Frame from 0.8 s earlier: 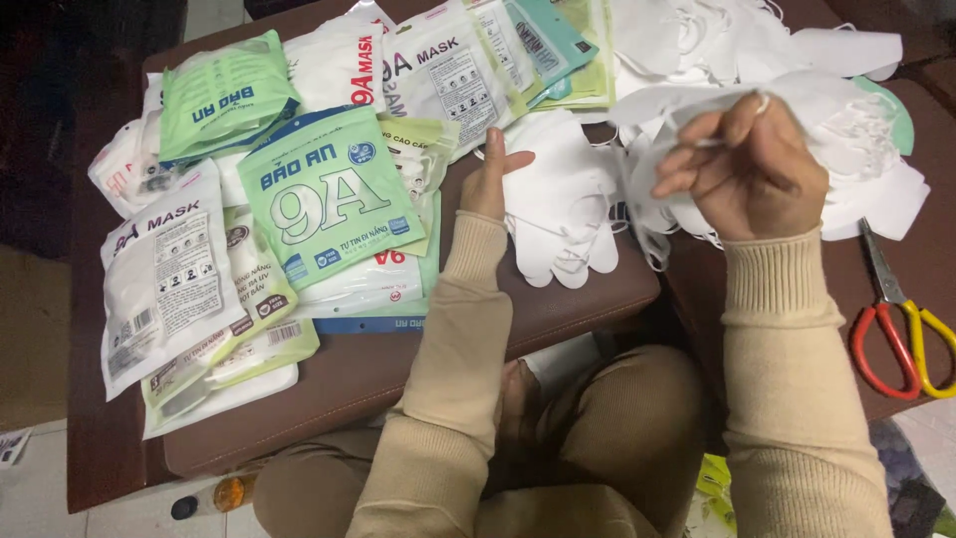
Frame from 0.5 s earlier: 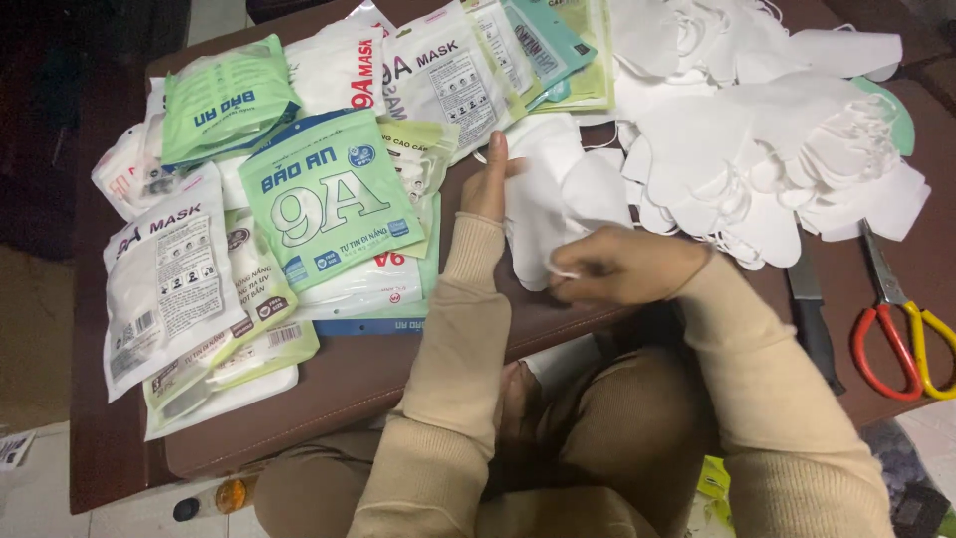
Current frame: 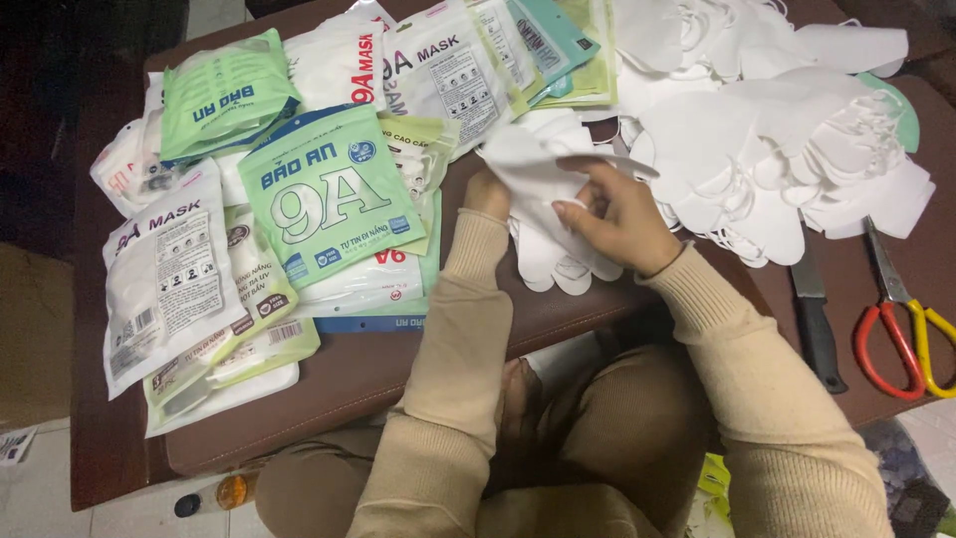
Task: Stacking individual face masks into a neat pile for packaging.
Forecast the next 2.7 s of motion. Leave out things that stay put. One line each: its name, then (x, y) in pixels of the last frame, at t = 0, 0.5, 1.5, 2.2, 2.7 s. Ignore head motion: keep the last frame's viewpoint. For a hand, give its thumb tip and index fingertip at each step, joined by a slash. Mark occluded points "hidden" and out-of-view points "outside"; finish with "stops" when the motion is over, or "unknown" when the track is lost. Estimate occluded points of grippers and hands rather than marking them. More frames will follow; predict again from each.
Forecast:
white folded face mask: (544, 181) (632, 154) (546, 161) stops
white folded face mask: (701, 152) (701, 152) (701, 152) (669, 180) (678, 168)
left hand: (484, 126)/(527, 143) (539, 151)/(541, 140) (517, 153)/(512, 157) (513, 154)/(501, 136) (500, 154)/(498, 141)
right hand: (556, 213)/(559, 173) (609, 198)/(614, 197) (590, 209)/(589, 179) (673, 175)/(704, 153) (715, 126)/(726, 126)

